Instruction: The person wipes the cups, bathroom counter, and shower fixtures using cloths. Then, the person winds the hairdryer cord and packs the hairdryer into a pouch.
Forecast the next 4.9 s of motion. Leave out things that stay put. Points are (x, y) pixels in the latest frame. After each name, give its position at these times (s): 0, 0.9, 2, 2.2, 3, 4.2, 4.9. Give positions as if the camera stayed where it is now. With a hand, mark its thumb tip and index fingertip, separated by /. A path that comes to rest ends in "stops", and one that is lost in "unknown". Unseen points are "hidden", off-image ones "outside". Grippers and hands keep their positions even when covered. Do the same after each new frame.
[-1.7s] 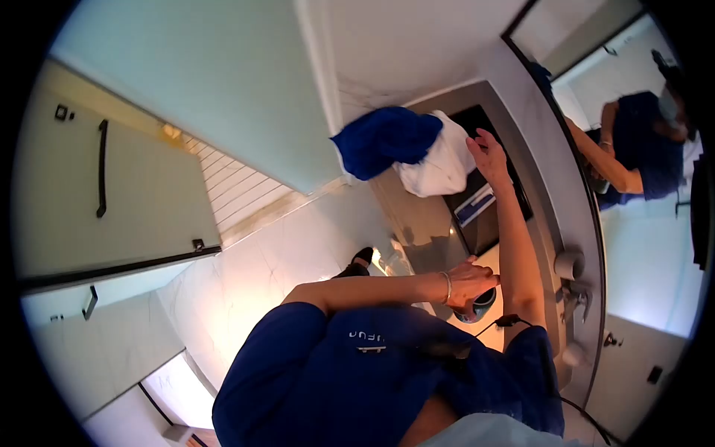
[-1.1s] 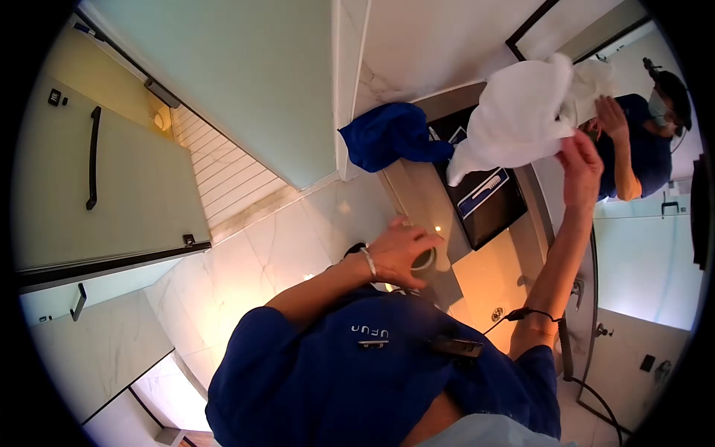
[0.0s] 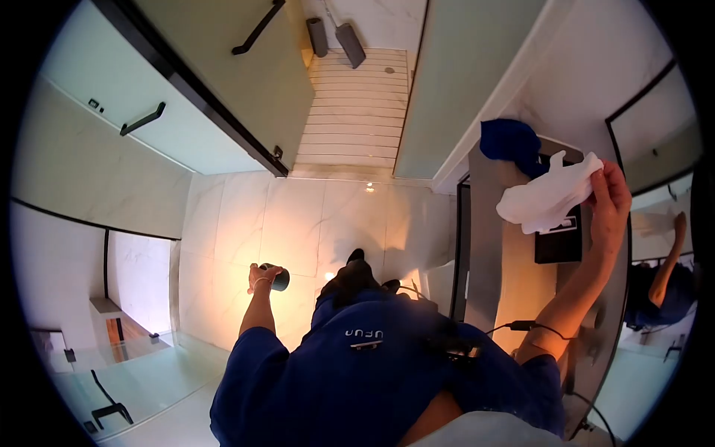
dark green cup: (276, 278) (395, 216) (431, 228) (440, 228) (468, 231) hidden hidden
white cloth: (547, 196) (455, 195) (476, 198) (495, 196) (438, 203) (407, 198) (436, 250)
left hand: (281, 271)/(260, 267) (394, 190)/(407, 208) (438, 202)/(446, 223) (451, 204)/(454, 229) (446, 193)/(459, 213) (423, 212)/(409, 207) (441, 229)/(465, 209)
right hand: (599, 168)/(593, 162) (416, 206)/(414, 200) (465, 231)/(453, 210) (448, 221)/(443, 190) (470, 257)/(465, 241) (394, 193)/(400, 195) (433, 233)/(434, 239)

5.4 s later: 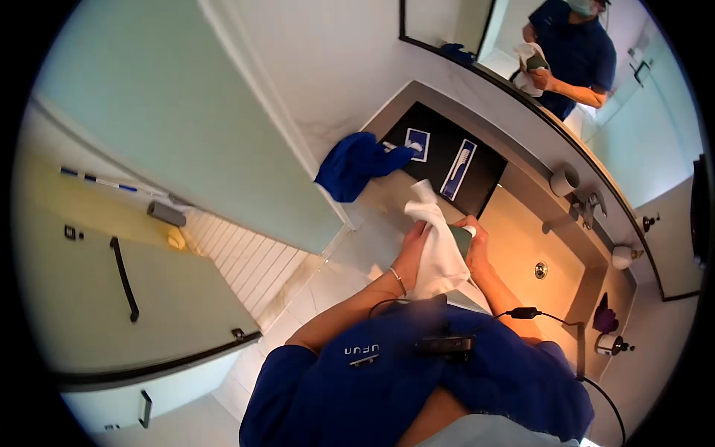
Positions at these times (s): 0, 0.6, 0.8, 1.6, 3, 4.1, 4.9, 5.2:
dark green cup: (460, 241) hidden hidden (437, 146) (431, 112) stops
beige cup: (564, 180) (564, 180) (564, 180) (564, 180) (564, 180) (542, 240) (426, 200) (446, 208)
white cloth: (437, 248) (460, 209) (463, 196) (426, 206) (447, 184) (441, 214) (451, 175) (431, 169)
left hand: (432, 222)/(440, 219) (454, 175)/(457, 180) (458, 176)/(453, 160) (435, 161)/(437, 130) (434, 126)/(426, 104) (535, 232)/(550, 230) (428, 176)/(440, 192) (441, 176)/(454, 196)
right hand: (455, 226)/(455, 230) (478, 192)/(469, 188) (474, 178)/(464, 176) (434, 158)/(427, 166) (490, 160)/(491, 156) (469, 186)/(469, 177) (451, 188)/(446, 176) (450, 175)/(452, 153)

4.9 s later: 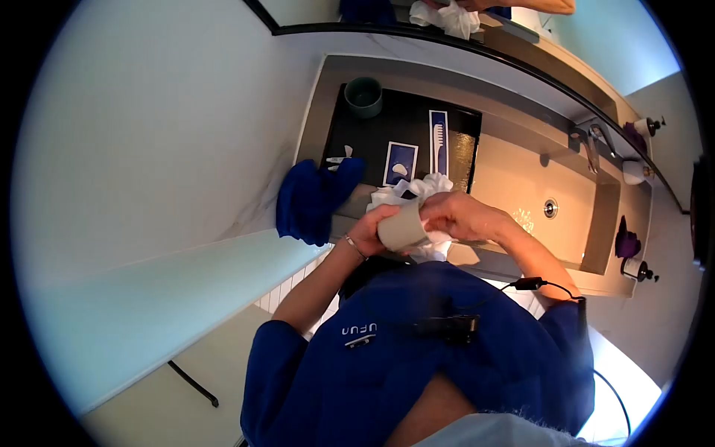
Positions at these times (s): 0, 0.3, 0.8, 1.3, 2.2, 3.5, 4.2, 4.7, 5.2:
beige cup: (402, 227) (428, 229) (476, 200) (483, 180) (445, 214) (404, 207) (411, 167) (406, 137) (398, 109)
white cloth: (420, 207) (393, 211) (424, 237) (412, 220) (414, 231) (403, 245) (403, 227) (406, 210) (412, 203)
left hand: (393, 204)/(415, 210) (409, 198)/(433, 211) (436, 208)/(426, 156) (384, 229)/(387, 218) (421, 198)/(431, 184) (391, 177)/(410, 183) (409, 199)/(407, 133) (403, 173)/(412, 123) (410, 138)/(384, 102)
right hand: (426, 226)/(415, 212) (419, 205)/(411, 179) (469, 188)/(458, 176) (479, 172)/(469, 170) (418, 194)/(402, 192) (407, 187)/(416, 177) (413, 154)/(417, 144) (412, 148)/(414, 159) (471, 143)/(449, 144)

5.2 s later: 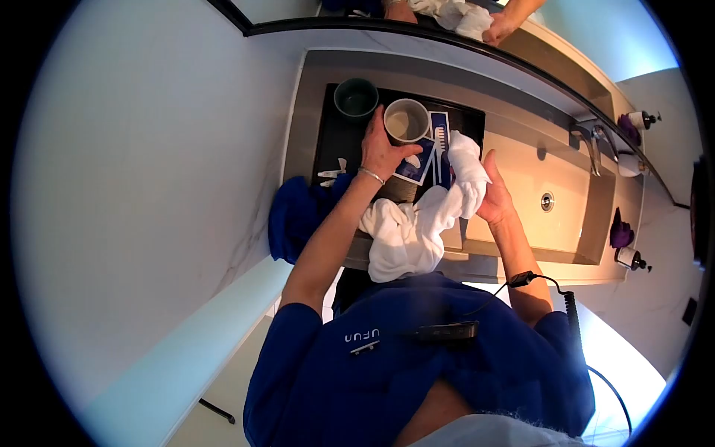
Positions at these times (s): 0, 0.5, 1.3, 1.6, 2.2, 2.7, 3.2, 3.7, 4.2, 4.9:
dark green cup: (355, 99) (354, 109) (386, 239) (387, 216) (352, 103) stops
white cloth: (419, 221) (403, 218) (395, 265) (399, 252) (405, 220) (394, 235) (396, 245) (345, 271) (359, 308) (388, 225)
blue cloth: (299, 215) (299, 215) (299, 215) (299, 215) (299, 215) (312, 215) (310, 242) (335, 191) (326, 199) (443, 149)
small blue shower cap packet: (414, 161) (414, 161) (414, 161) (414, 161) (414, 161) (414, 161) (414, 161) (414, 161) (414, 161) (390, 151)
left hand: (411, 146)/(382, 107) (366, 129)/(337, 97) (391, 260)/(401, 232) (373, 233)/(383, 189) (362, 128)/(335, 87) (308, 234)/(290, 219) (294, 249)/(277, 233) (320, 262)/(346, 239) (323, 311)/(337, 289) (398, 203)/(394, 161)
right hand: (482, 154)/(457, 154) (422, 153)/(419, 134) (386, 238)/(360, 197) (385, 213)/(382, 193) (394, 158)/(406, 130) (402, 198)/(399, 189) (394, 254)/(386, 228) (370, 297)/(348, 259) (333, 220)/(315, 187) (422, 192)/(451, 148)

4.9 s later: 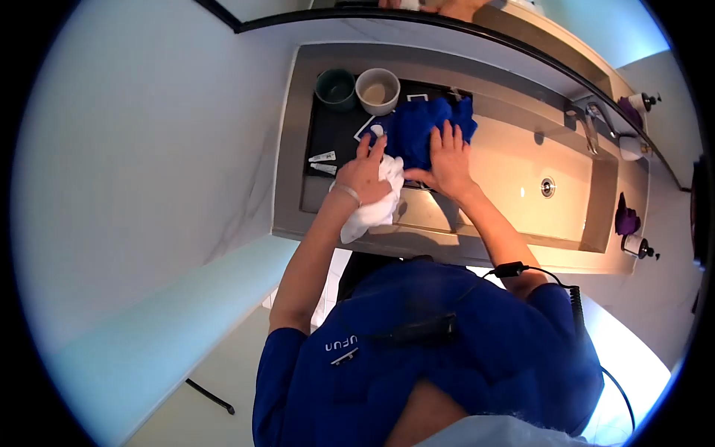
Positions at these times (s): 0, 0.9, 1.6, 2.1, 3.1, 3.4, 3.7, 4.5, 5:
dark green cup: (336, 91) (336, 91) (336, 91) (336, 91) (340, 90) (339, 89) (329, 93) (276, 169) (275, 190)
beige cup: (378, 92) (378, 92) (378, 92) (378, 92) (382, 91) (382, 91) (371, 88) (332, 167) (320, 182)
white cloth: (374, 205) (385, 210) (383, 210) (389, 206) (377, 209) (377, 207) (376, 214) (354, 304) (359, 303)
blue cloth: (428, 127) (452, 121) (442, 175) (457, 136) (468, 176) (468, 197) (541, 225) (429, 63) (368, 116)
black rectangular tray: (388, 132) (391, 133) (385, 132) (389, 133) (390, 133) (389, 135) (400, 134) (369, 218) (366, 227)
long blue comb packet: (419, 140) (419, 140) (419, 140) (419, 140) (423, 142) (419, 150) (427, 152) (405, 231) (392, 228)
small blue shower cap packet: (373, 131) (380, 141) (380, 141) (380, 141) (385, 135) (385, 136) (382, 134) (343, 222) (340, 231)
left hand: (384, 181)/(379, 141) (385, 199)/(385, 166) (379, 175)/(394, 177) (384, 180)/(388, 173) (402, 195)/(394, 166) (400, 190)/(390, 168) (393, 184)/(386, 181) (365, 281)/(357, 272) (365, 294)/(358, 288)
right hand: (410, 172)/(437, 127) (458, 120)/(463, 100) (442, 186)/(449, 162) (462, 119)/(464, 99) (467, 169)/(461, 146) (468, 187)/(461, 163) (556, 226)/(548, 211) (421, 51)/(402, 49) (375, 143)/(347, 135)

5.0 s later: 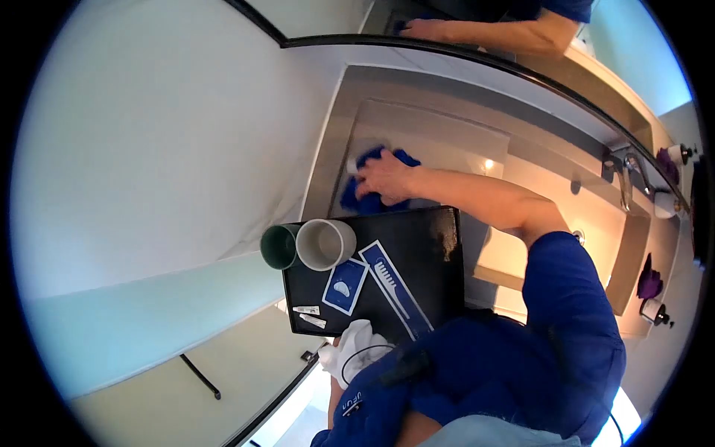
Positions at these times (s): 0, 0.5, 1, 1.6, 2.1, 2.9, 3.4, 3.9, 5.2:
dark green cup: (281, 246) (284, 255) (283, 260) (285, 259) (289, 243) (292, 234) (289, 235) (298, 214) (294, 265)
beige cup: (325, 244) (325, 252) (321, 252) (323, 252) (330, 244) (335, 236) (330, 235) (348, 222) (344, 263)
white cloth: (355, 352) (361, 359) (365, 358) (364, 357) (352, 353) (348, 351) (345, 351) (339, 349) (363, 355)
blue cloth: (377, 181) (365, 89) (389, 96) (498, 209) (425, 137) (566, 250) (486, 217) (530, 387) (559, 354)
black rectangular tray: (377, 277) (374, 282) (372, 281) (372, 282) (376, 277) (380, 275) (381, 275) (390, 277) (373, 307)
long blue comb packet: (395, 291) (391, 285) (394, 282) (395, 286) (398, 291) (399, 294) (397, 294) (406, 303) (418, 309)
small blue shower cap packet: (345, 286) (347, 294) (346, 294) (346, 293) (345, 287) (347, 280) (341, 280) (349, 272) (353, 303)
left hand: (362, 346)/(357, 338) (369, 341)/(363, 334) (369, 344)/(362, 337) (374, 337)/(367, 330) (369, 329)/(361, 319) (360, 342)/(352, 331) (364, 339)/(357, 326) (366, 342)/(359, 326) (385, 345)/(371, 337)
right hand: (389, 200)/(362, 188) (359, 98)/(358, 92) (385, 97)/(387, 87) (502, 206)/(486, 197) (428, 157)/(422, 134) (577, 243)/(571, 234) (490, 246)/(479, 220) (539, 384)/(540, 385) (587, 352)/(587, 336)

